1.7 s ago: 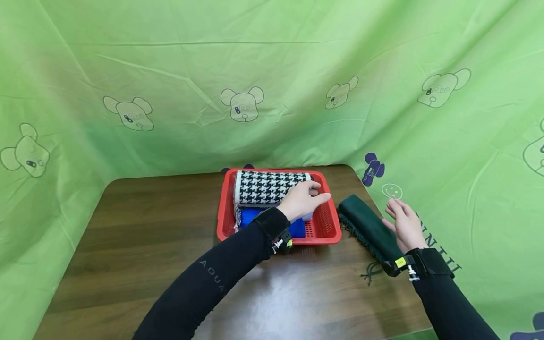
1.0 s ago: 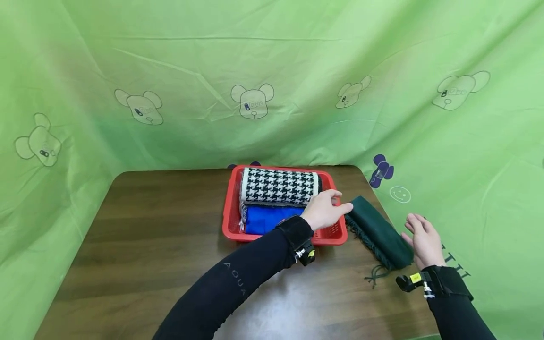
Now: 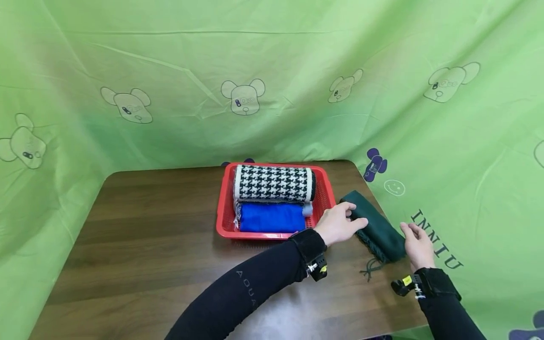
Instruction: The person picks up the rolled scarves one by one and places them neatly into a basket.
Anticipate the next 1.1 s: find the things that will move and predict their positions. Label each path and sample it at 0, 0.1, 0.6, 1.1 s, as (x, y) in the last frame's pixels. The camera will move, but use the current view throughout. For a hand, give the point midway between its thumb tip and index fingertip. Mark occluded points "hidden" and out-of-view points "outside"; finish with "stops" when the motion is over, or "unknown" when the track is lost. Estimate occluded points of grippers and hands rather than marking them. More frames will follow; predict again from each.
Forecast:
left hand: (369, 214) (371, 216) (368, 211) (371, 202)

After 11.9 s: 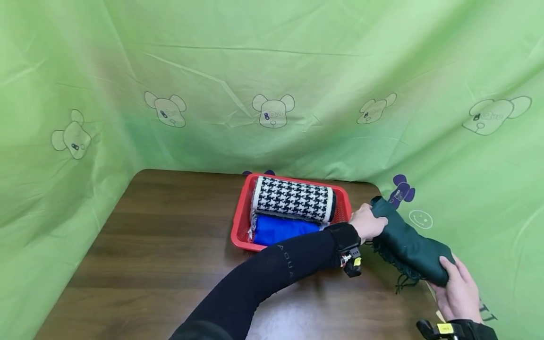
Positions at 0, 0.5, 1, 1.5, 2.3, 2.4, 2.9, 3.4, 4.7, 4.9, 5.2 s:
dark green rolled scarf: (409, 244) (399, 237) (386, 232) (367, 232) (335, 232) (331, 232) (315, 231) (300, 227) (295, 229) stops
left hand: (387, 215) (375, 211) (358, 210) (339, 215) (306, 221) (302, 221) (286, 220) (272, 219) (268, 221) stops

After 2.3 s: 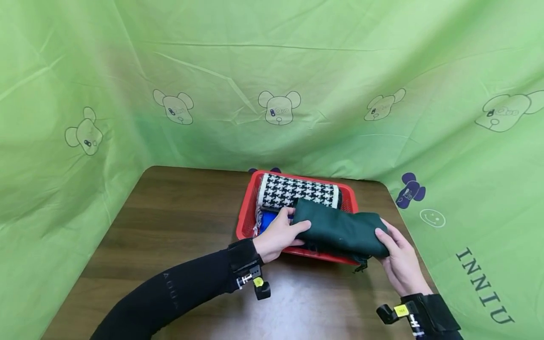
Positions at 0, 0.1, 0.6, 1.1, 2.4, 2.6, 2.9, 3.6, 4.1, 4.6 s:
dark green rolled scarf: (340, 230) (336, 229) (319, 228) (305, 224) (300, 226) stops
left hand: (310, 218) (307, 218) (290, 217) (277, 215) (273, 218) (272, 217) (271, 217) (270, 219) (265, 214) unknown
right hand: (383, 223) (379, 223) (362, 219) (346, 216) (334, 221) (333, 223) (332, 226) (334, 226) (340, 216) unknown

